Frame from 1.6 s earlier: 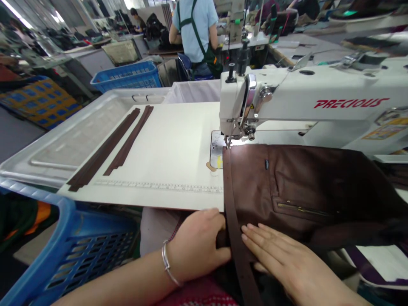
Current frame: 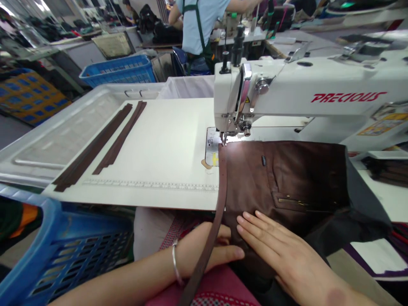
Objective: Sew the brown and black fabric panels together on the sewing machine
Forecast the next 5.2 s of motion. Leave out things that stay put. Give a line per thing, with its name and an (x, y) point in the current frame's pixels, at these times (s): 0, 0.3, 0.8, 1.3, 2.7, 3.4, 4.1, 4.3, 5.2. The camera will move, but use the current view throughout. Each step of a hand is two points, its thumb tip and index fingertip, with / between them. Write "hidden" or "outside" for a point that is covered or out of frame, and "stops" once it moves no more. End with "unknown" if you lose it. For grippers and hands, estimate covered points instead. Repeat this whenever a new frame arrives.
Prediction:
brown and black fabric panel: (293, 191) (285, 195) (288, 194) (282, 183) (273, 161) (275, 189) (256, 181) (256, 180) (255, 197)
brown fabric strip: (226, 224) (224, 224) (224, 173) (227, 204) (237, 169) (220, 181) (220, 167) (215, 172) (217, 164)
right hand: (271, 251)/(240, 231) (282, 262)/(241, 232) (280, 263)/(241, 232) (259, 242)/(240, 230) (250, 178)/(234, 174) (248, 173)/(231, 167) (228, 181)/(221, 181) (226, 184)/(219, 183) (242, 188)/(230, 184)

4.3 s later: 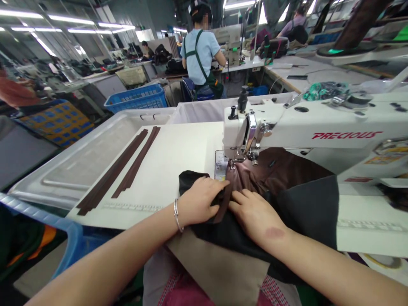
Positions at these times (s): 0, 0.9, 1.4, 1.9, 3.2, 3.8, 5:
brown and black fabric panel: (268, 208) (268, 227) (267, 230) (267, 231) (264, 208) (264, 210) (246, 207)
brown fabric strip: (226, 197) (228, 190) (231, 187) (232, 185) (236, 185) (228, 178) (230, 174)
left hand: (221, 205)/(230, 185) (233, 190)/(231, 198) (239, 192)/(220, 205) (238, 187)/(221, 201) (233, 192)/(235, 187) (250, 235)/(252, 210) (222, 186)/(229, 172)
right hand: (237, 210)/(230, 209) (254, 216)/(241, 210) (251, 218)/(237, 211) (252, 218)/(237, 210) (250, 192)/(235, 183) (241, 187)/(236, 186) (240, 182)/(233, 180)

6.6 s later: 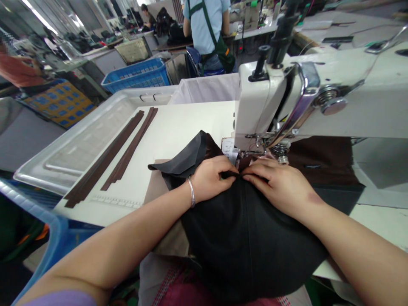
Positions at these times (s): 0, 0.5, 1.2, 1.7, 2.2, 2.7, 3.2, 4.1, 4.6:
brown and black fabric panel: (252, 217) (252, 217) (252, 218) (253, 221) (252, 221) (252, 225) (252, 229) (256, 231) (253, 224)
brown fabric strip: (244, 162) (244, 163) (244, 162) (243, 161) (240, 175) (237, 182) (236, 174) (242, 191) (242, 184)
left hand: (232, 177)/(240, 175) (233, 177)/(241, 176) (240, 175)/(241, 176) (237, 177)/(237, 177) (230, 171)/(239, 167) (236, 179)/(243, 178) (246, 170)/(231, 180) (238, 195)/(243, 187) (237, 186)/(241, 183)
right hand: (248, 176)/(244, 175) (248, 177)/(244, 176) (246, 178)/(243, 174) (246, 177)/(242, 177) (250, 189)/(246, 190) (248, 202)/(242, 193) (251, 203)/(240, 190) (252, 206)/(246, 185) (251, 200)/(243, 182)

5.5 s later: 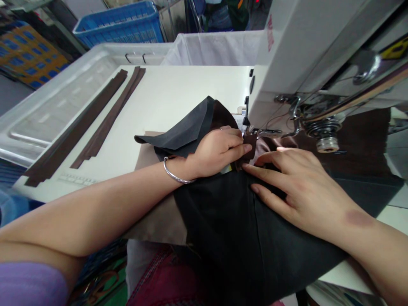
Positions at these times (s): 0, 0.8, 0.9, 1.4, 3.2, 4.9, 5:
brown and black fabric panel: (255, 217) (258, 211) (258, 211) (260, 203) (248, 207) (269, 213) (266, 213)
brown fabric strip: (248, 149) (249, 163) (249, 162) (248, 156) hidden hidden hidden
left hand: (259, 149)/(235, 162) (242, 165)/(245, 165) (242, 164)/(245, 165) (244, 158)/(247, 160) (240, 132)/(246, 129) (239, 150)/(239, 149) (237, 146)/(238, 147)
right hand: (258, 187)/(246, 170) (261, 183)/(252, 163) (261, 181)/(252, 163) (261, 175)/(251, 155) (244, 159)/(239, 162) unknown

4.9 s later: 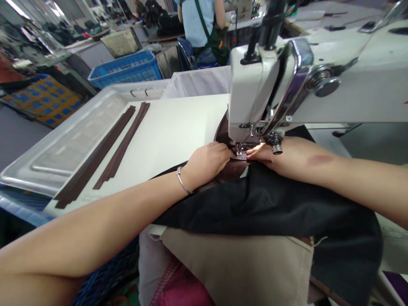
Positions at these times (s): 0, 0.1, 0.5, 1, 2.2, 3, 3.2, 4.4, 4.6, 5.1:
brown and black fabric panel: (261, 208) (259, 209) (254, 214) (253, 216) (258, 204) (253, 203) (251, 203) stops
left hand: (230, 159)/(231, 158) (228, 156)/(230, 157) (228, 155)/(232, 155) (226, 155)/(231, 155) (233, 165)/(237, 166) (232, 169)/(239, 163) (234, 169)/(239, 164) (234, 166)/(238, 163) (235, 166)/(237, 163) (235, 162)/(236, 162)

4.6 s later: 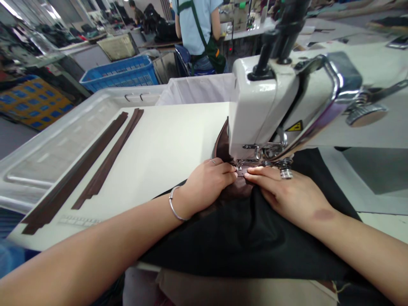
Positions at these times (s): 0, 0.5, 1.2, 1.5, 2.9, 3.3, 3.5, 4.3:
brown and black fabric panel: (252, 229) (252, 228) (252, 222) (252, 222) (270, 187) (267, 184) (271, 186) (261, 186)
left hand: (234, 183)/(237, 179) (235, 179)/(235, 178) (232, 174)/(235, 174) (231, 173)/(235, 174) (218, 212)/(219, 210) (217, 199)/(236, 183) (221, 201)/(239, 186) (224, 212)/(239, 197)
right hand: (260, 185)/(247, 177) (262, 183)/(246, 175) (262, 180)/(246, 172) (262, 181)/(246, 172) (294, 182)/(297, 175) (255, 222)/(241, 200) (252, 243)/(236, 221) (252, 209)/(242, 189)

